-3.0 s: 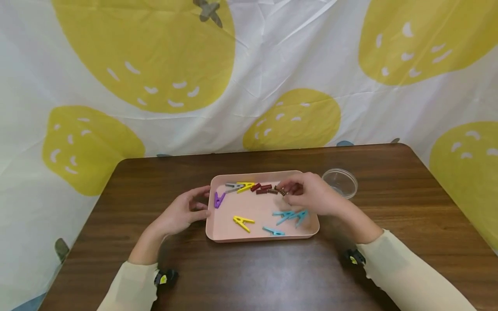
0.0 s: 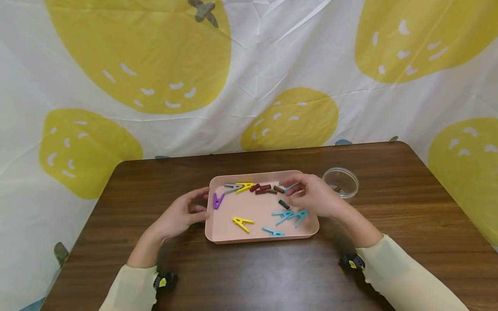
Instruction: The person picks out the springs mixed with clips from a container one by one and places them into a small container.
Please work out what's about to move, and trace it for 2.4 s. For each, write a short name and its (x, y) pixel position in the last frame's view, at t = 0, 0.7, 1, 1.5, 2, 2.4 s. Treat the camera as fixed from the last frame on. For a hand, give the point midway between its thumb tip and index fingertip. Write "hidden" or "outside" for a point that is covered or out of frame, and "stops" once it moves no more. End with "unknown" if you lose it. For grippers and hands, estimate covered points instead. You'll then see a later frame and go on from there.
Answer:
right hand: (284, 190) (285, 197) (284, 197) (283, 200) (282, 204) (280, 200)

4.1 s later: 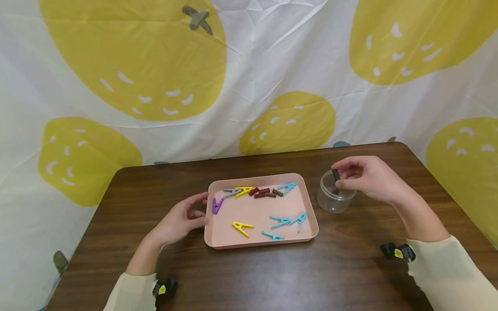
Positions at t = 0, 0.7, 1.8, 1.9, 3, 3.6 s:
right hand: (333, 177) (329, 176) (278, 188) (277, 188) (279, 195) (276, 195)

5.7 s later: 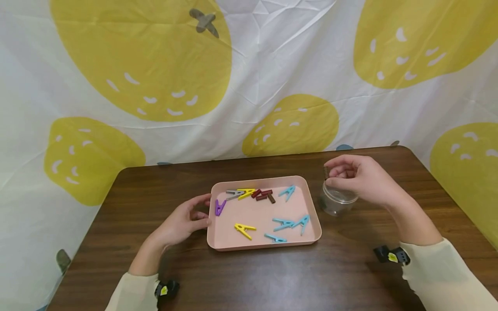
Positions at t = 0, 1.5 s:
right hand: (325, 174) (308, 178)

